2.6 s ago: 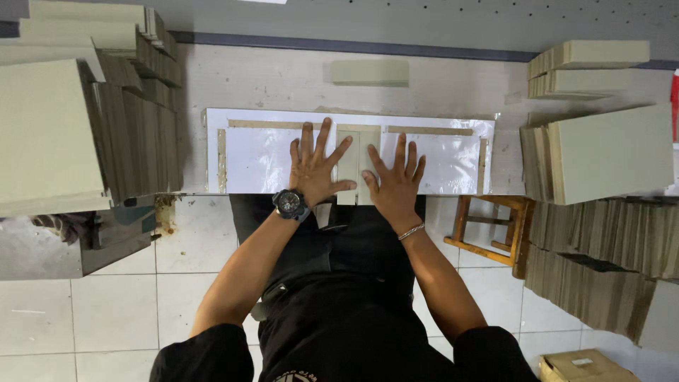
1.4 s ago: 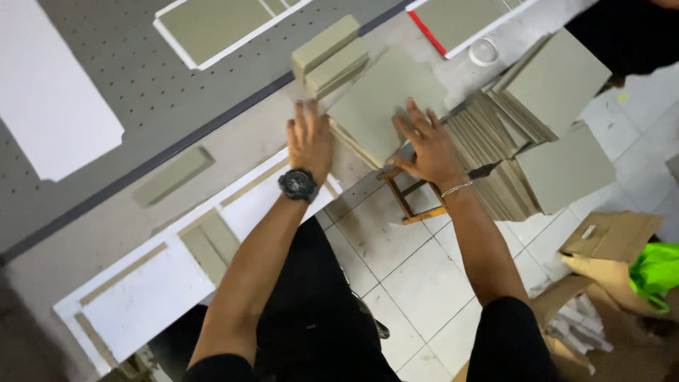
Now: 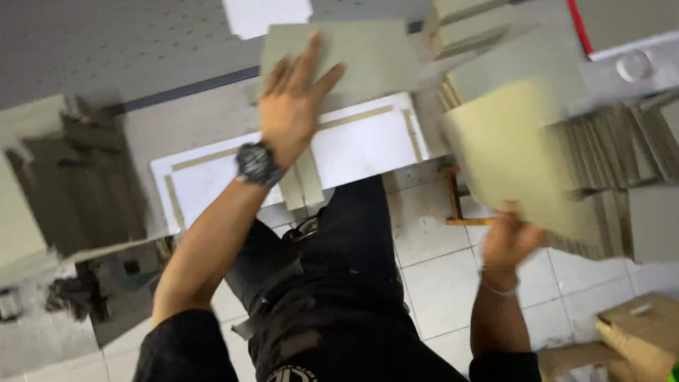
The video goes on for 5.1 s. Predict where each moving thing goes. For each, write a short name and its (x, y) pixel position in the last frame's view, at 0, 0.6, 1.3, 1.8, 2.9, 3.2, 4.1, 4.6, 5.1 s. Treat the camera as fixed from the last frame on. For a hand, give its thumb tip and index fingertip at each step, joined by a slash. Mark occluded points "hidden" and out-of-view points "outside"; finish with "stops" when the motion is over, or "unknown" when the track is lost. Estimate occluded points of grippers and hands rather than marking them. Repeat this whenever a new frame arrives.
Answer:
large grey cardboard panel: (339, 66) (208, 200) (217, 188) stops
large grey cardboard panel: (511, 157) (356, 159) (352, 152) (350, 149) (350, 149) (350, 149) (350, 149) (350, 149) hidden
red cover sheet with white back: (267, 15) (267, 15) (267, 15) (267, 15) (267, 15) (267, 15) outside (346, 67) (316, 169)
left hand: (304, 99)/(342, 65) (207, 229)/(228, 213) (219, 217)/(238, 200) (250, 182)/(236, 155) (247, 177)/(240, 156) (242, 169)/(238, 157) (245, 162)/(242, 150) (249, 106)/(219, 107) (194, 192)/(187, 174)
right hand: (513, 207)/(538, 195) (362, 183)/(340, 178) (343, 188)/(325, 164) (259, 192)/(253, 165) (336, 135)/(349, 99) (358, 46)/(381, 8) outside unknown

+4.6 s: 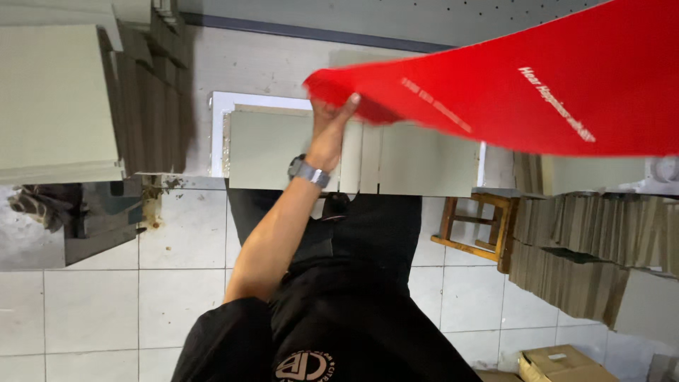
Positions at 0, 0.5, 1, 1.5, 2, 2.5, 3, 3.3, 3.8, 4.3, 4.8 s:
red cover sheet with white back: (499, 95) (393, 173) (353, 168) stops
left hand: (361, 90)/(312, 74) (251, 152)/(250, 130) (228, 151)/(229, 124) (225, 151)/(228, 127) (223, 151)/(226, 125) (236, 144)/(228, 127) (249, 139)/(233, 123) (247, 139)/(233, 124) (248, 138)/(233, 124) (251, 139)/(234, 124) (306, 209)/(292, 160)

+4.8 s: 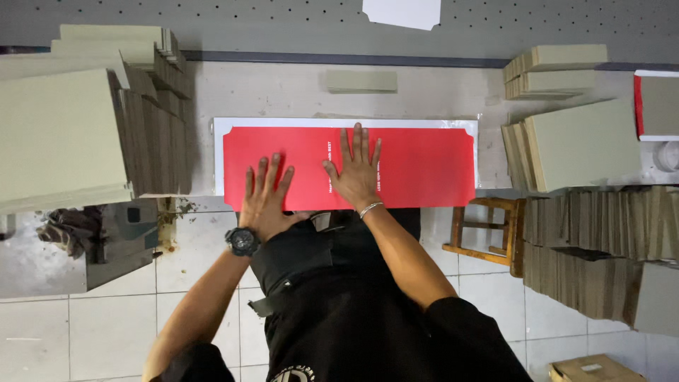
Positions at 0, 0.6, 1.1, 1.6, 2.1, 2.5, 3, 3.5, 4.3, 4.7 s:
narrow grey cardboard strip: hidden hidden (338, 83) (508, 4) stops
narrow grey cardboard strip: hidden hidden (369, 86) (525, 4) stops
large grey cardboard panel: hidden hidden (248, 91) (328, 7) stops
large grey cardboard panel: hidden hidden (465, 96) (572, 5) stops
red cover sheet with white back: (353, 168) (354, 166) (355, 86) (515, 5) stops
narrow grey cardboard strip: hidden hidden hidden (361, 88) (359, 82) (420, 131) (365, 184) (366, 182) (364, 168) (369, 166)
narrow grey cardboard strip: hidden hidden hidden hidden hidden (365, 87) (344, 133) (344, 176) (345, 168) (353, 167)
left hand: (308, 213)/(292, 166) (242, 192)/(251, 172) (132, 45)/(114, 8) unknown
right hand: (325, 164)/(344, 130) (462, 191)/(462, 179) (544, 80)/(564, 60) (427, 11)/(436, 6) (381, 94)/(383, 75) (421, 147)/(421, 143) (371, 203)/(367, 201) (375, 193)/(380, 183) (360, 169)/(363, 146) (406, 173)/(427, 147)

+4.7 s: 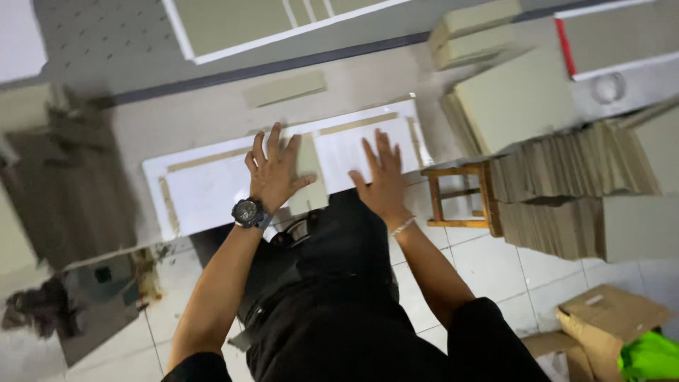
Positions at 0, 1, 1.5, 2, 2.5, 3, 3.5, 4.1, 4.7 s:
large grey cardboard panel: (517, 98) (552, 103) (576, 96) (350, 120) (222, 206) (222, 199) (219, 198) (213, 198) (189, 186)
large grey cardboard panel: hidden hidden (578, 107) (488, 117) (370, 164) (368, 155) (355, 157) stops
left hand: (316, 181)/(298, 138) (473, 76)/(493, 50) (520, 99)/(528, 45) (302, 128)/(304, 133) (220, 239)/(221, 240) (224, 228)/(228, 233) (223, 225)/(230, 230) (233, 227)/(238, 233) (256, 156)/(233, 135)
right hand: (348, 171)/(360, 140) (542, 145)/(542, 141) (602, 143)/(608, 147) (495, 154)/(514, 144) (390, 182)/(401, 176) (394, 177)/(394, 183) (265, 196)/(264, 166) (331, 152)/(336, 127) (329, 152)/(338, 126)

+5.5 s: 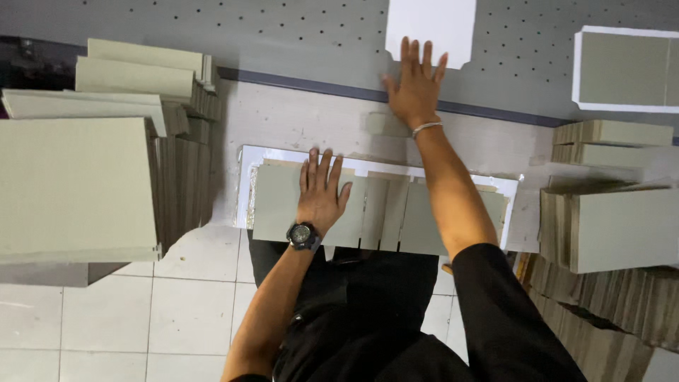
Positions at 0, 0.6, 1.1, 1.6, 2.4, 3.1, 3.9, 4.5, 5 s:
red cover sheet with white back: (430, 27) (497, 84) (568, 144) (395, 237) (383, 219) stops
left hand: (351, 182)/(340, 156) (349, 173)/(334, 144) (375, 152)/(346, 132) (261, 193)/(264, 178) (259, 184)/(263, 165) (260, 181)/(264, 163) (257, 184)/(260, 165) (281, 177)/(266, 166) (283, 180)/(266, 163)

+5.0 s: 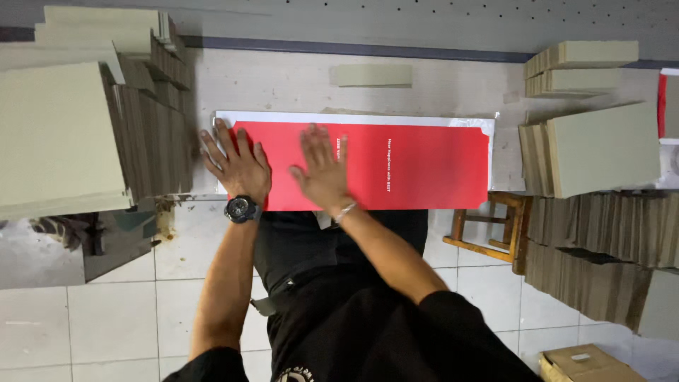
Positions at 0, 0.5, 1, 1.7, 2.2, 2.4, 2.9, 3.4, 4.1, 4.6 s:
red cover sheet with white back: (363, 166) (363, 166) (363, 166) (363, 166) (363, 166) (363, 166) (372, 158) outside stops
narrow grey cardboard strip: (375, 74) (375, 74) (375, 74) (375, 74) (375, 74) (375, 74) (375, 74) (375, 74) (407, 59) (410, 161)
left hand: (260, 143)/(241, 129) (260, 143)/(241, 129) (261, 144)/(240, 124) (259, 142)/(238, 121) (262, 147)/(246, 122) (298, 187)/(276, 148) (245, 182)/(242, 164) outside (351, 79)/(346, 55) (364, 92)/(352, 71)
right hand: (293, 167)/(307, 132) (432, 151)/(460, 128) (331, 162)/(351, 130) (332, 163)/(351, 131) (370, 174)/(395, 140) (423, 205)/(451, 165) (509, 174)/(509, 167) outside (423, 84)/(430, 59) (407, 183)/(432, 164)

